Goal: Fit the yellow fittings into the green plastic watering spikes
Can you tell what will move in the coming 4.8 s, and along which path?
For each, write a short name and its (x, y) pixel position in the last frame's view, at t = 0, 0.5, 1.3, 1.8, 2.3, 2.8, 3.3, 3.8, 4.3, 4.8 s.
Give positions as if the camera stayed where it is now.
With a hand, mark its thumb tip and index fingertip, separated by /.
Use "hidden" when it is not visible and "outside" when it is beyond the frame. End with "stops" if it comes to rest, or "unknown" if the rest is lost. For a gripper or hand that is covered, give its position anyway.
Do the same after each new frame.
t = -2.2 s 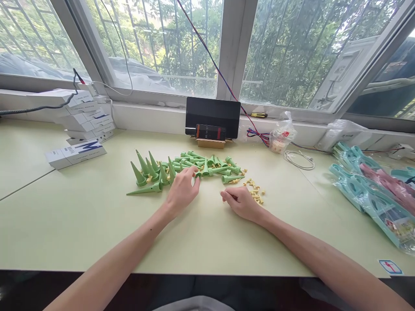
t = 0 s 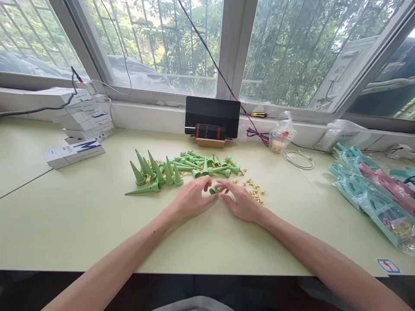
green plastic watering spike: (217, 189) (217, 185) (223, 188) (224, 181) (219, 178) stops
left hand: (217, 194)/(211, 191) (216, 192)/(213, 190) (220, 186)/(223, 192) (219, 186)/(219, 197) (217, 183)/(217, 189) (217, 183)/(216, 189) (217, 182)/(216, 188) (216, 182)/(215, 188) (216, 181)/(216, 186) (218, 185)/(217, 186)
right hand: (224, 196)/(216, 183) (230, 184)/(225, 178) (234, 180)/(228, 179) (241, 175)/(237, 170) (246, 169)/(245, 175) (239, 189)/(249, 193) (243, 195)/(249, 199) (240, 198)/(242, 199) (231, 197)/(230, 199) (229, 190)/(227, 184)

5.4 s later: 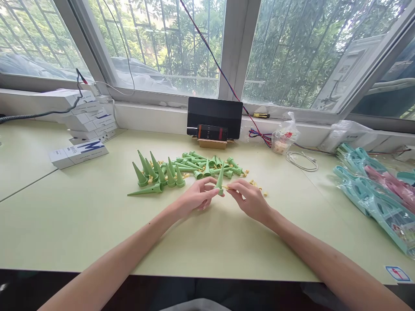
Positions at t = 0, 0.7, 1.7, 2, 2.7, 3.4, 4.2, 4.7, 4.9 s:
green plastic watering spike: (220, 181) (220, 182) (220, 184) (221, 184) (221, 188) stops
left hand: (221, 189)/(220, 188) (222, 192)/(223, 187) (223, 194)/(228, 185) (223, 195)/(228, 187) (223, 196)/(226, 191) (223, 192)/(227, 190) stops
right hand: (232, 191)/(227, 192) (232, 190)/(226, 191) (230, 191)/(230, 194) (230, 190)/(231, 196) (232, 190)/(233, 200) (229, 190)/(232, 200) (227, 187)/(228, 202) (227, 192)/(230, 204) (227, 193)/(231, 205)

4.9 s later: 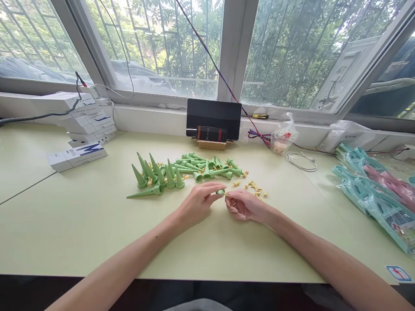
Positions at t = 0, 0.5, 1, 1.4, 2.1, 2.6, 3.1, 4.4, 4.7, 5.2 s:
left hand: (220, 194)/(229, 190) (223, 193)/(224, 201) (221, 187)/(220, 196) (221, 190)/(221, 193) (223, 190)/(212, 203) (224, 196)/(219, 203) (223, 198)/(224, 194) (221, 194)/(228, 185) (222, 196)/(227, 193) (224, 196)/(227, 200)

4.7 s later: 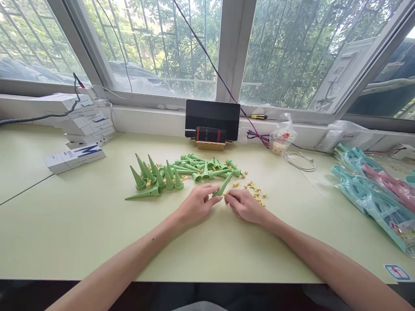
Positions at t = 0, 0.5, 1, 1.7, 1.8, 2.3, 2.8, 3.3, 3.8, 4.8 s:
left hand: (221, 197)/(226, 194) (223, 197)/(226, 201) (223, 197)/(227, 195) (221, 194)/(226, 186) (221, 194)/(226, 186) (221, 195)/(228, 188) (223, 196)/(227, 200) (223, 194)/(223, 202) (222, 195)/(229, 189) (222, 194)/(226, 186)

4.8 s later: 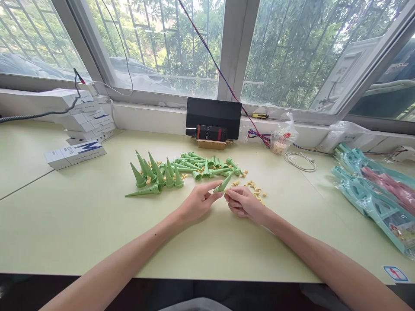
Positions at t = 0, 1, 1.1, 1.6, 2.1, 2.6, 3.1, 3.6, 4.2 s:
left hand: (222, 193)/(226, 185) (225, 194)/(230, 192) (224, 194)/(230, 190) (223, 195)/(227, 186) (223, 195)/(229, 187) (224, 195)/(229, 196) (225, 190)/(224, 203) (226, 196)/(230, 198) (224, 197)/(230, 191)

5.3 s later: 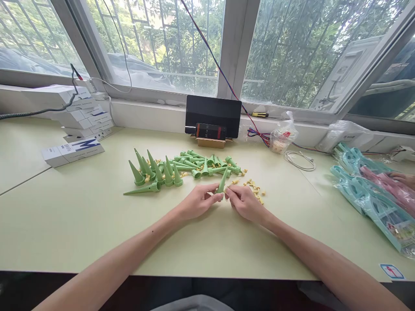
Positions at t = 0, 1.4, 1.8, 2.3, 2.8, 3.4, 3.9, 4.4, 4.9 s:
green plastic watering spike: (222, 184) (223, 183) (218, 186) (198, 174) (196, 174) (204, 175) stops
small yellow fitting: (226, 190) (223, 193) (221, 191) (202, 178) (202, 178) (210, 179) stops
left hand: (224, 194)/(228, 198) (223, 194)/(229, 191) (221, 189)/(221, 193) (202, 176)/(199, 178) (201, 177)/(197, 179) (206, 182)/(203, 186) (211, 184)/(207, 183) (218, 200)/(215, 208) (218, 199)/(213, 207)
right hand: (226, 190)/(230, 202) (220, 198)/(234, 205) (221, 196)/(233, 204) (223, 193)/(236, 202) (224, 192)/(234, 201) (235, 182)/(235, 186) (240, 177)/(239, 181) (238, 181)/(232, 178) (236, 184)/(232, 186)

